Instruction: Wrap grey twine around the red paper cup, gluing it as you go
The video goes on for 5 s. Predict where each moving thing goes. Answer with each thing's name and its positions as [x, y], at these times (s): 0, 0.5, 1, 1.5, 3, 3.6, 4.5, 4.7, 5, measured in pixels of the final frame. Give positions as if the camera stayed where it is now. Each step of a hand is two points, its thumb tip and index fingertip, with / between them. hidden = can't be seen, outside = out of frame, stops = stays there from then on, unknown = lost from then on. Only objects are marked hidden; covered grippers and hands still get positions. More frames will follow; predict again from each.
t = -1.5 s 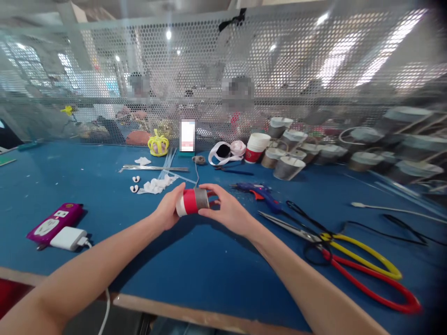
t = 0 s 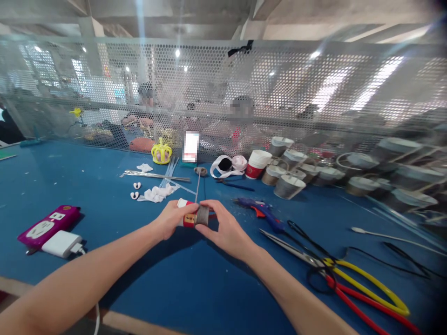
red paper cup partly wrapped in twine: [193, 215] [194, 215] [194, 216] [197, 217] [199, 213] [203, 209] [203, 214] stops
blue hot glue gun: [260, 208] [260, 208] [260, 208] [260, 208] hidden [241, 196] [252, 204] [250, 216] [251, 224]
left hand: [200, 204]/[196, 210] [198, 206]/[195, 213] [199, 207]/[199, 215] [200, 208]/[201, 219] [196, 201]/[196, 210] [210, 208]/[210, 207] [207, 207]/[201, 212] [204, 207]/[201, 212] [210, 205]/[203, 213]
right hand: [198, 225]/[199, 205] [199, 224]/[198, 208] [202, 218]/[203, 205] [218, 207]/[209, 207] unknown

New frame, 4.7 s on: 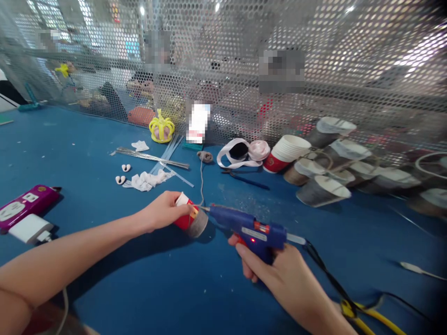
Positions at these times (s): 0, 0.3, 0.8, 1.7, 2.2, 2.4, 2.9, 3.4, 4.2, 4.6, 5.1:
blue hot glue gun: [251, 231] [248, 244] [242, 248] [241, 252] [248, 249] [248, 248] [250, 247] [251, 242] [251, 237] [252, 239] [244, 252]
left hand: [193, 207]/[190, 211] [201, 207]/[192, 212] [199, 206]/[190, 212] [199, 206]/[189, 213] [199, 211]/[194, 216] [199, 211]/[194, 216] stops
right hand: [235, 240]/[233, 244] [232, 245]/[235, 255] [235, 247]/[233, 259] [232, 256]/[236, 264] [237, 249]/[237, 260] [236, 247]/[236, 260] [236, 249]/[238, 267] [236, 250]/[246, 267] [234, 246]/[261, 278] [234, 247]/[256, 274] [235, 256]/[236, 266]

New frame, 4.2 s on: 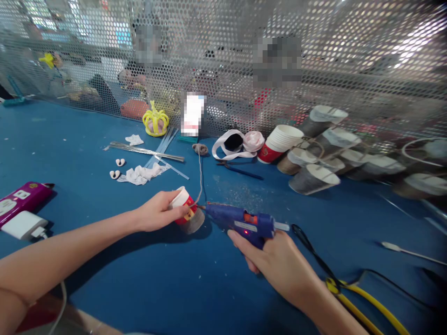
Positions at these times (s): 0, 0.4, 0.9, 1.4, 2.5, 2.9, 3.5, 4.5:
blue hot glue gun: [244, 224] [245, 226] [237, 238] [229, 246] [243, 223] [248, 229] [266, 190] [265, 203]
right hand: [228, 233]/[253, 262] [228, 235]/[248, 258] [228, 242]/[229, 252] [224, 249]/[232, 264] [227, 229]/[243, 254] [229, 236]/[253, 267] [254, 191]/[256, 204] [210, 189]/[210, 195]

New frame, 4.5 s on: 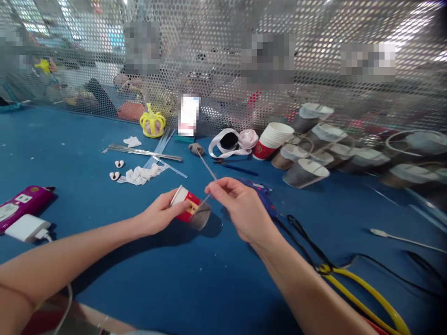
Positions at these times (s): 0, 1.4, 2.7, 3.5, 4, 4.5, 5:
red paper cup partly wrapped in twine: [191, 208] [195, 215] [183, 197] [190, 195] [191, 196] [188, 208] [190, 216]
left hand: [191, 201]/[191, 205] [193, 211]/[191, 214] unknown
right hand: [208, 185]/[208, 191] [210, 186]/[211, 196] [200, 192]/[199, 183] [197, 204]/[198, 185] [198, 204]/[200, 185] [204, 221]/[207, 198] [210, 202]/[192, 192]

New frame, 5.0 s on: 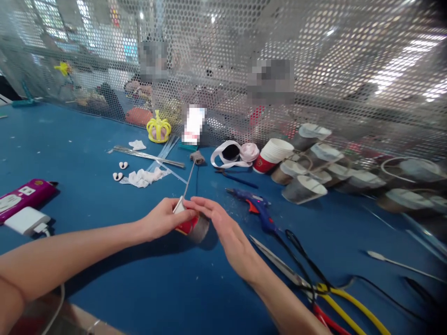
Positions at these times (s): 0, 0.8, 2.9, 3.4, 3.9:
red paper cup partly wrapped in twine: [190, 221] [189, 215] stops
blue hot glue gun: [256, 205] [259, 192] [228, 239] [237, 232] [241, 230]
left hand: [199, 211]/[195, 216] [194, 206]/[191, 216] [191, 201]/[191, 211] [192, 202]/[192, 213] [193, 205]/[189, 216]
right hand: [213, 208]/[195, 198] [262, 208]/[264, 200] [226, 243]/[229, 255] [229, 239]/[232, 247] [230, 236]/[242, 252]

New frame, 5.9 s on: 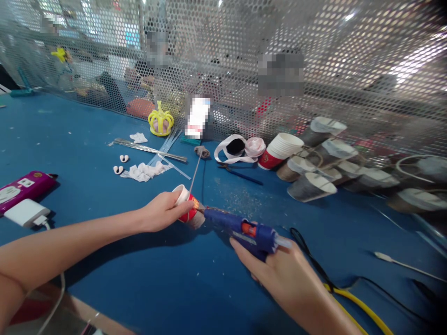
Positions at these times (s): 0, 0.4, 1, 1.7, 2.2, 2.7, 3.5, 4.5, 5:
red paper cup partly wrapped in twine: [189, 207] [188, 205] [189, 207] [189, 208] [188, 206] [191, 206] [195, 216] stops
blue hot glue gun: [243, 232] [232, 240] [242, 229] [242, 220] [237, 234] [277, 209] [281, 211] stops
right hand: [235, 235]/[237, 246] [231, 242]/[233, 257] [233, 235]/[236, 244] [231, 229]/[244, 247] [229, 242]/[239, 257] [254, 215]/[256, 226] [219, 185]/[218, 199] [221, 172]/[218, 182] [219, 173]/[218, 186]

